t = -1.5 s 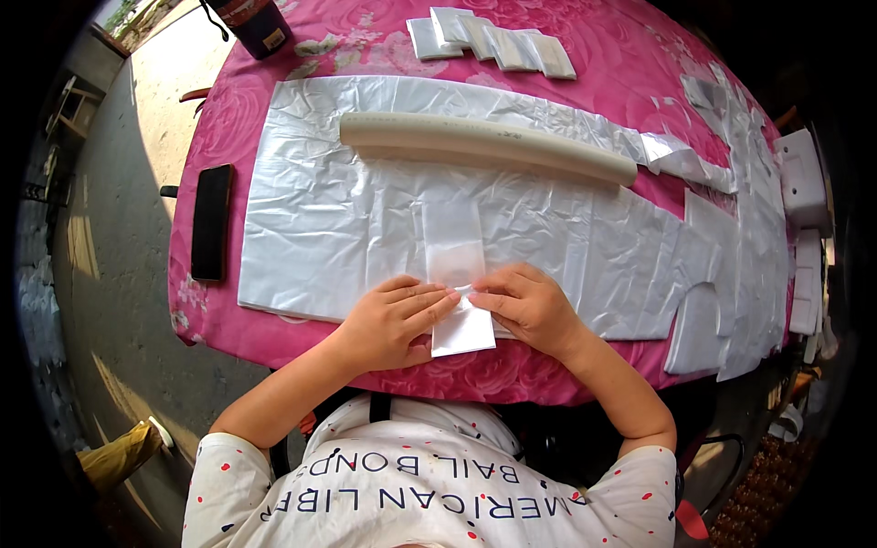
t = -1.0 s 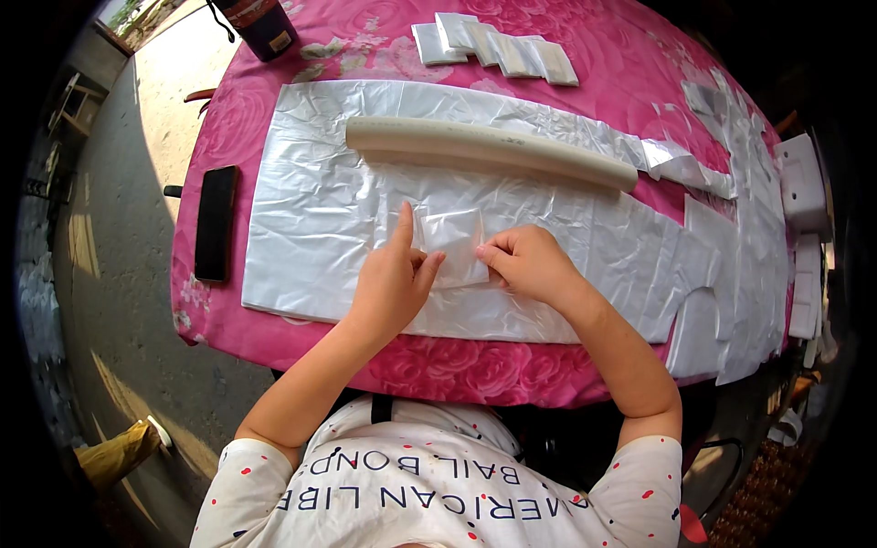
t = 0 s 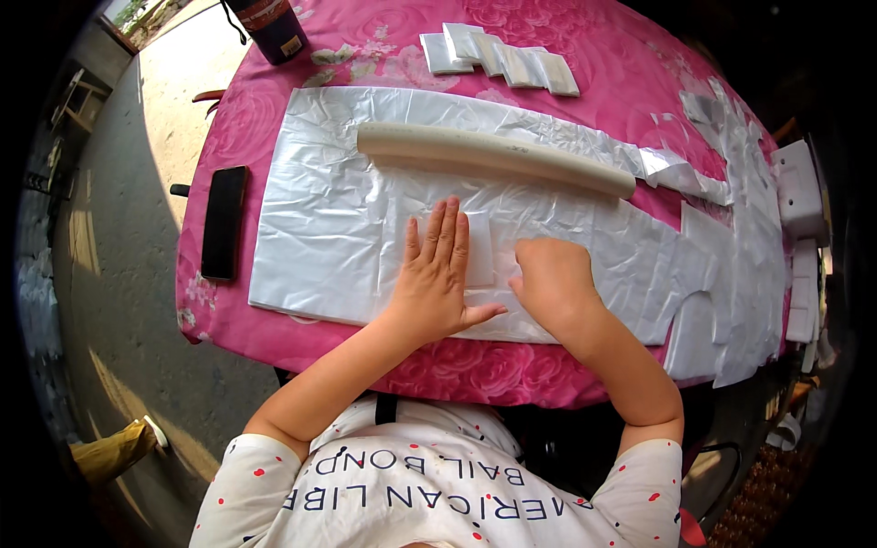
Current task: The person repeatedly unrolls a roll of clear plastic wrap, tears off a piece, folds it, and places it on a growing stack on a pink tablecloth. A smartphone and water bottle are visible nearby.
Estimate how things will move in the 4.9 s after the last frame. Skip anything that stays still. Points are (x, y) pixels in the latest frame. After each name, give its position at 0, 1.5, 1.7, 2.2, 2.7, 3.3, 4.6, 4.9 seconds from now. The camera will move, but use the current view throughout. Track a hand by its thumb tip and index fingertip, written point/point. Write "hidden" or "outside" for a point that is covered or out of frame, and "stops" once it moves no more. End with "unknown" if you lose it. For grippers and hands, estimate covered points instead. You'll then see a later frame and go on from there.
cream plastic tube: (499, 152) (499, 152) (499, 152) (491, 158) (539, 249) (567, 277) (558, 282) (574, 283)
small folded translucent plastic bag: (463, 249) (536, 97) (563, 80) (583, 87) stops
thin translucent plastic bag: (391, 222) (391, 222) (391, 222) (391, 222) (391, 222) (391, 222) (490, 223) (497, 224)
left hand: (499, 306)/(458, 213) (403, 358)/(404, 309) (416, 358)/(426, 313) (432, 342)/(443, 302) (538, 327)/(552, 254) (574, 373)/(584, 312) (343, 222)/(344, 223) (367, 212)/(369, 182)
right hand: (510, 277)/(521, 262) (554, 97)/(549, 97) (576, 72)/(573, 76) (574, 195)/(578, 162) (578, 314)/(596, 272) (715, 313)/(718, 305) (537, 390)/(552, 385) (554, 390)/(569, 386)

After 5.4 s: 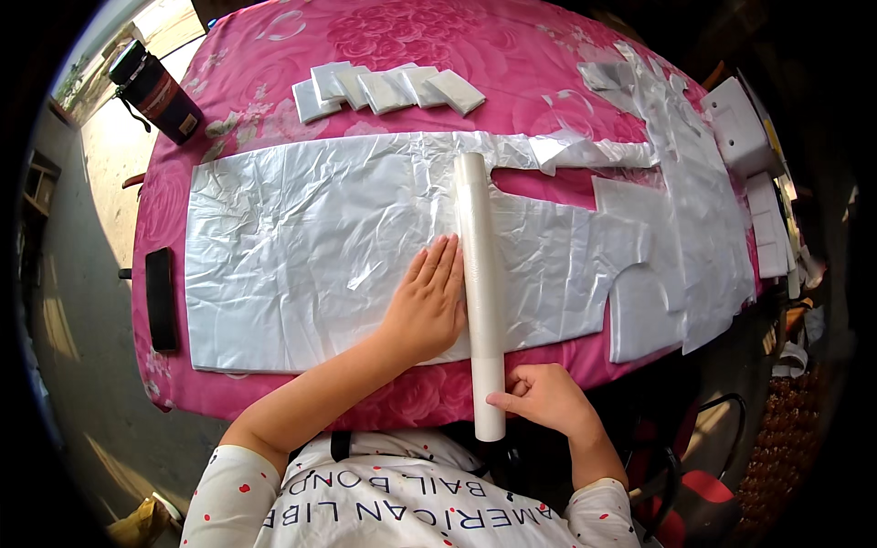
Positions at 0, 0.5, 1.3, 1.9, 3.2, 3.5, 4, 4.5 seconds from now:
cream plastic tube: (482, 293) (483, 298) (483, 298) (488, 297) (306, 289) (249, 291) (277, 270) (341, 277)
thin translucent plastic bag: (386, 249) (392, 243) (378, 193) (363, 239) (268, 266) (235, 261) (232, 250) (297, 264)
left hand: (462, 300)/(461, 250) (465, 304)/(460, 251) (467, 300)/(456, 248) (435, 233)/(441, 192) (224, 384)/(221, 359) (255, 405)/(210, 376) (214, 440)/(272, 388) (272, 444)/(318, 402)
right hand: (490, 393)/(510, 387) (514, 140)/(500, 137) (269, 160)/(262, 152) (396, 307)/(378, 265) (278, 312)/(252, 272) (197, 287)/(186, 245) (189, 215)/(199, 200) (272, 230)/(282, 212)

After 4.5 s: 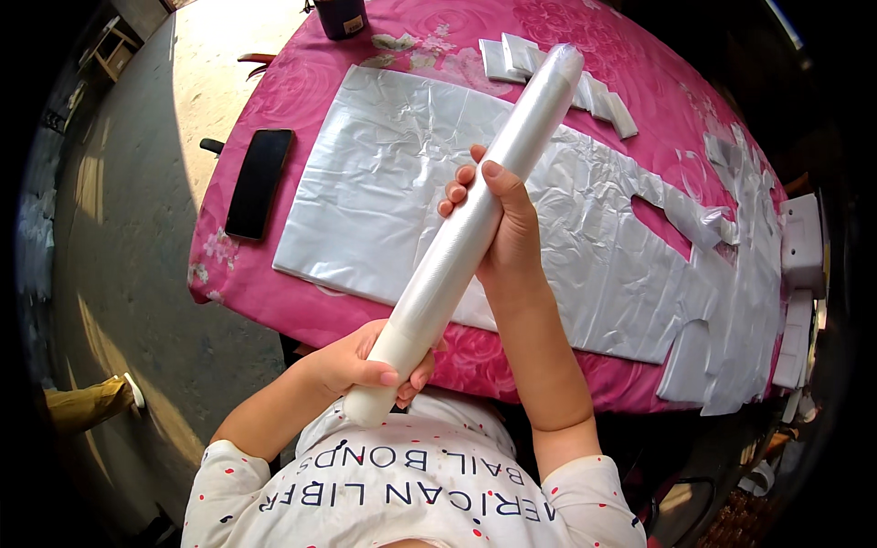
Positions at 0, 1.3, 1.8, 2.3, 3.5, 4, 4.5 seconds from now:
cream plastic tube: (466, 233) (418, 292) (419, 296) (389, 369) (519, 252) (499, 294) (530, 164)
thin translucent plastic bag: (481, 203) (450, 256) (452, 260) (583, 238) (497, 203) (501, 242) (494, 269)
left hand: (395, 378)/(442, 345) (355, 341)/(370, 373) (360, 350)/(374, 378) (325, 394)/(335, 378) (457, 377)/(500, 321) (466, 393)/(505, 354) (445, 386)/(478, 375)
right hand: (492, 161)/(476, 149) (537, 169)/(528, 173) (526, 181)/(528, 191) (654, 177)/(651, 183) (548, 287)/(550, 241) (541, 309)/(525, 277) (553, 226)/(536, 194)

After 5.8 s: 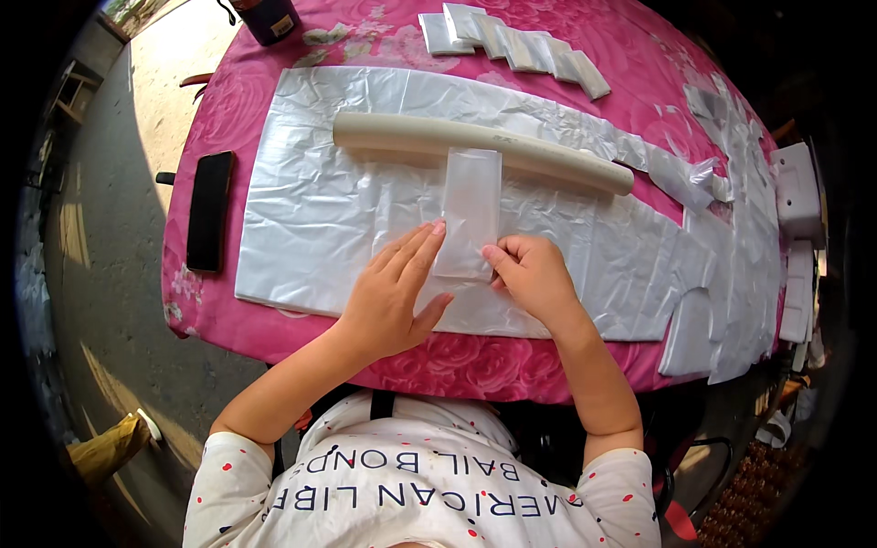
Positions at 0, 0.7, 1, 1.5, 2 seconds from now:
thin translucent plastic bag: (470, 215) (472, 218) (475, 252) (468, 262) (466, 238)
left hand: (447, 299)/(448, 230) (446, 279)/(467, 233) (445, 306)/(471, 271) (431, 296)/(451, 257) (434, 260)/(422, 199)
right hand: (488, 250)/(489, 265) (504, 254)/(481, 220) (498, 265)/(480, 246) (493, 284)/(486, 273) (491, 248)/(495, 262)

